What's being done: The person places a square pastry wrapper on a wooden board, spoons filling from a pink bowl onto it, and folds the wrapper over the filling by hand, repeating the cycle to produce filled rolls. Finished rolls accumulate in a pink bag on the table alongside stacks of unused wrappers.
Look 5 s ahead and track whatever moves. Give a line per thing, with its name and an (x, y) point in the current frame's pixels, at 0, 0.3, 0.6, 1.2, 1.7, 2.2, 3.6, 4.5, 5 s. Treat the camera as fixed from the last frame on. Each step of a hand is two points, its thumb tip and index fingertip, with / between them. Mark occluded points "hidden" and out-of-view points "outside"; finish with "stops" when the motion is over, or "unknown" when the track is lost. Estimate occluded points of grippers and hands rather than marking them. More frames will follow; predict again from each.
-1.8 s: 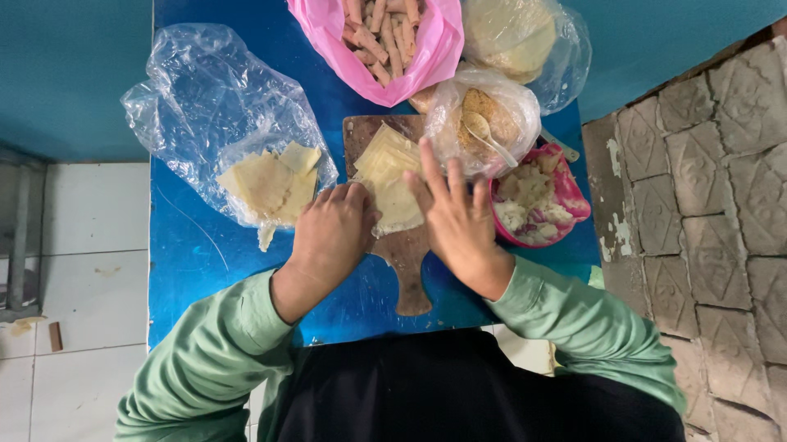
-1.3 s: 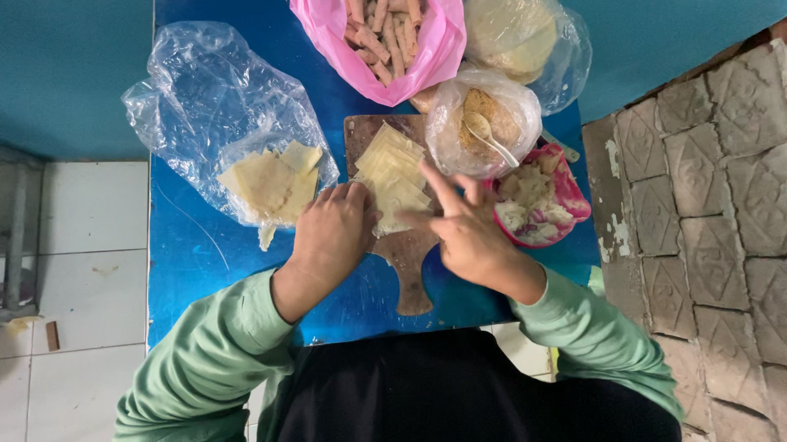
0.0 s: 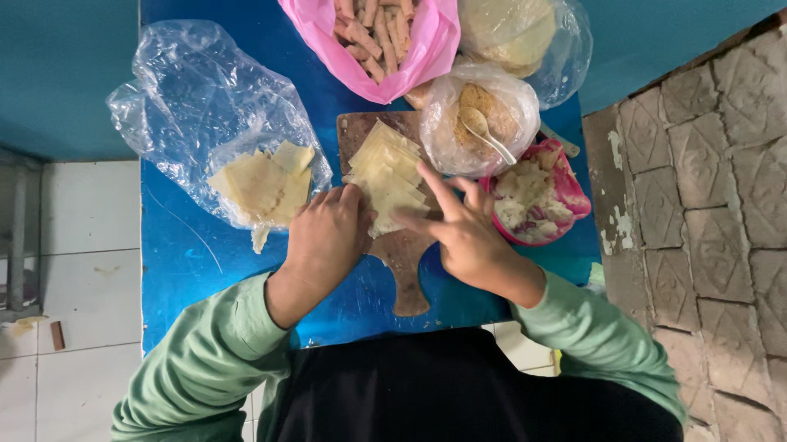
white plastic spoon: (484, 133) (484, 133) (484, 133) (481, 132) (485, 108) (484, 135) (472, 126) stops
left hand: (371, 217)/(357, 207) (371, 215)/(359, 206) (370, 216)/(361, 208) (369, 212)/(362, 205) (368, 213)/(363, 198) (371, 224)/(364, 201) (385, 217)/(391, 188) (382, 226)/(385, 208) (385, 211)/(376, 204)
right hand: (447, 235)/(394, 221) (439, 220)/(413, 192) (447, 234)/(422, 215) (488, 149)/(490, 129) (497, 99)/(491, 92) (514, 129)/(503, 125) (419, 217)/(422, 211) (408, 228)/(400, 214) (399, 209)/(408, 207)

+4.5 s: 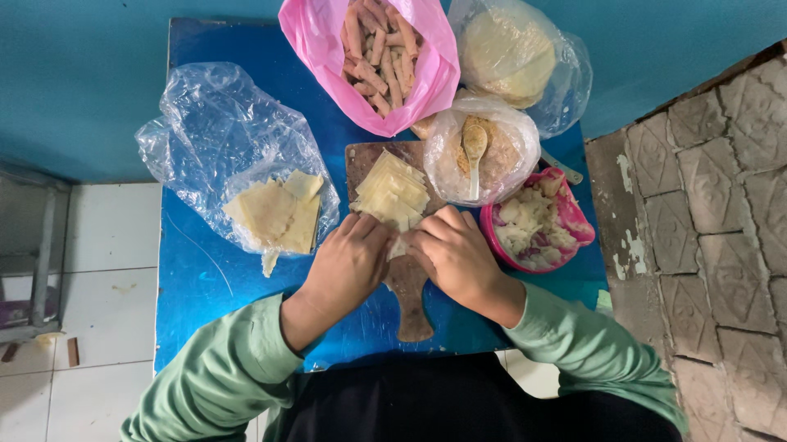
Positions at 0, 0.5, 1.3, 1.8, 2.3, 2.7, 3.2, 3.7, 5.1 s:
thin pastry wrapper: (401, 237) (398, 228) (390, 227) (389, 228) (390, 225) (382, 219) (377, 213) (413, 217) hidden
left hand: (388, 250)/(390, 233) (390, 235)/(382, 228) (378, 244)/(380, 228) (376, 243)/(379, 229) (376, 236)/(376, 228) (370, 234)/(371, 214) (371, 225)/(366, 206) (407, 247)/(410, 225) (366, 229)/(354, 219)
right hand: (413, 252)/(405, 238) (404, 233)/(413, 231) (402, 232)/(402, 226) (400, 228)/(398, 225) (400, 226)/(395, 220) (400, 234)/(388, 212) (408, 196)/(390, 170) (425, 223)/(419, 203) (495, 268)/(508, 249)

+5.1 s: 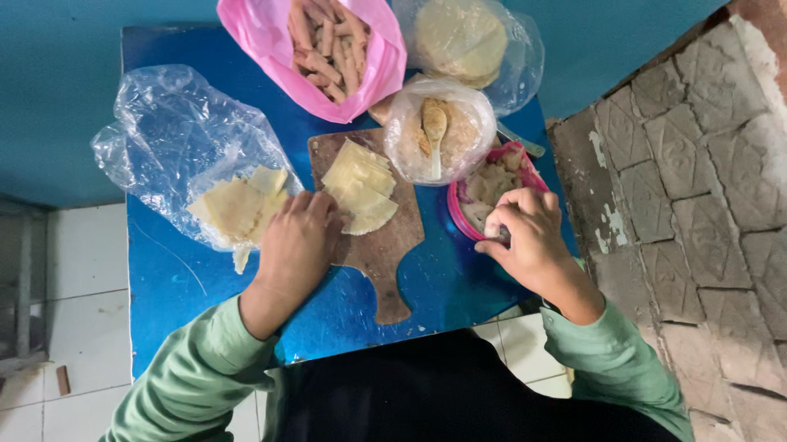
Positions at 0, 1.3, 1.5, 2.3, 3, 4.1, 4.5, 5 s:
white plastic spoon: (435, 135) (435, 135) (435, 135) (435, 135) (435, 135) (463, 123) (416, 180) (382, 212)
right hand: (474, 248)/(485, 227) (411, 191)/(375, 160) (412, 224)/(362, 201) (410, 197)/(383, 186) (454, 179)/(433, 171) (501, 110)/(489, 112) (456, 172)/(446, 171) (424, 225)/(404, 218)

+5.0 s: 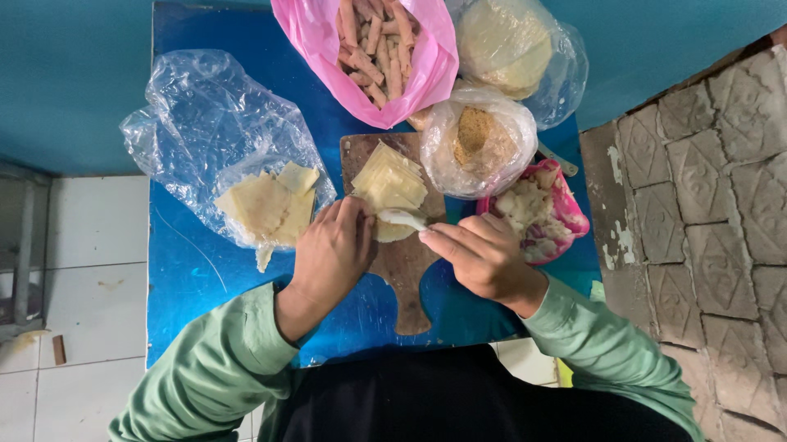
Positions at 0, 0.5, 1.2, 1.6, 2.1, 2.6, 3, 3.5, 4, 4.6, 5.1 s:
white plastic spoon: (406, 220) (487, 129) (470, 147) stops
thin pastry wrapper: (392, 222) (397, 220) (400, 220) (398, 223) (397, 221) (393, 220) (390, 217) (392, 215) (392, 206) (380, 191) (368, 189)
left hand: (369, 218)/(360, 214) (379, 218)/(367, 208) (386, 228)/(386, 205) (382, 239)/(391, 219) (390, 247)/(387, 220) (378, 232)/(381, 214) (377, 225)/(378, 210) (374, 230)/(382, 207) (370, 222)/(377, 203) (367, 210)/(374, 176) (377, 199)/(368, 170)
right hand: (447, 237)/(428, 229) (501, 172)/(495, 142) (414, 224)/(420, 215) (417, 229)/(409, 211) (409, 224)/(402, 218) (409, 222)/(400, 213) (410, 217)/(398, 213) (406, 218)/(394, 208) (401, 211)/(394, 200) (398, 211)/(388, 183) (415, 163)/(405, 136)

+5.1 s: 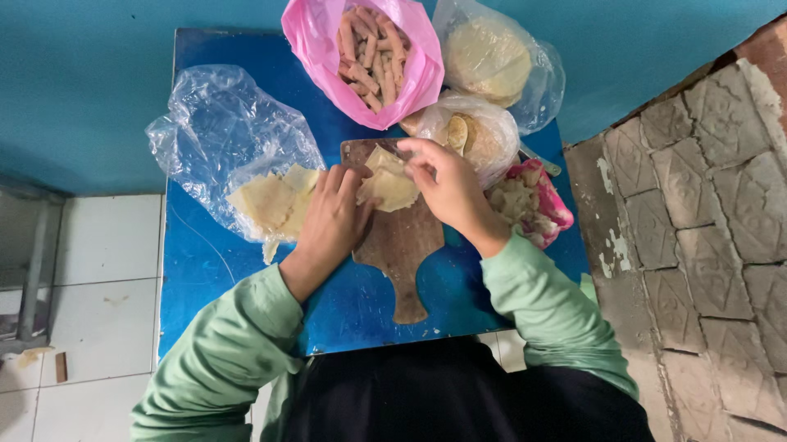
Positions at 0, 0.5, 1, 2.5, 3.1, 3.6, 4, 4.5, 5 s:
white plastic spoon: (457, 139) (457, 139) (457, 139) (474, 136) (456, 186) (414, 219) (425, 220) (464, 156) (464, 156)
thin pastry wrapper: (366, 188) (389, 104) hidden hidden hidden hidden hidden hidden hidden
stack of square pastry wrappers: (390, 182) (390, 182) (387, 181) (394, 213) stops
left hand: (376, 201)/(367, 173) (375, 116)/(375, 96) (366, 183)/(358, 167) (372, 218)/(368, 193) (368, 221)/(367, 199) (371, 236)/(362, 230) (377, 233)/(365, 225) (388, 227)/(381, 217) (390, 235)/(391, 216)
right hand: (411, 166)/(401, 142) (475, 181)/(459, 163) (458, 184)/(456, 181) (493, 116)/(484, 117) (493, 176)/(481, 177) (448, 239)/(434, 229) (442, 249)/(438, 232) (434, 217)/(434, 205) (416, 236)/(420, 231)

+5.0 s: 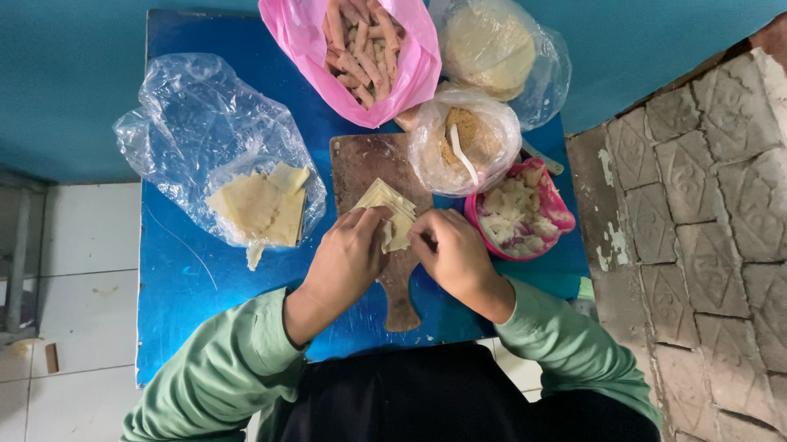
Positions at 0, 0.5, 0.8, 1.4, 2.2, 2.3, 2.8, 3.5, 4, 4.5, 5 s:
left hand: (383, 235)/(385, 216) (386, 248)/(384, 225) (392, 252)/(384, 219) (380, 237)/(378, 214) (382, 239)/(380, 215) (382, 239)/(380, 215) (383, 237)/(384, 215) (385, 237)/(385, 216) (385, 240)/(389, 222) (383, 239)/(384, 225) (386, 247)/(386, 225)
right hand: (411, 236)/(415, 230) (476, 258)/(485, 227) (472, 256)/(477, 235) (442, 265)/(437, 239) (424, 239)/(423, 226) (419, 237)/(422, 225) (414, 236)/(414, 227) (412, 234)/(412, 229) (410, 233)/(407, 220) (398, 238)/(403, 222) (416, 249)/(396, 231)

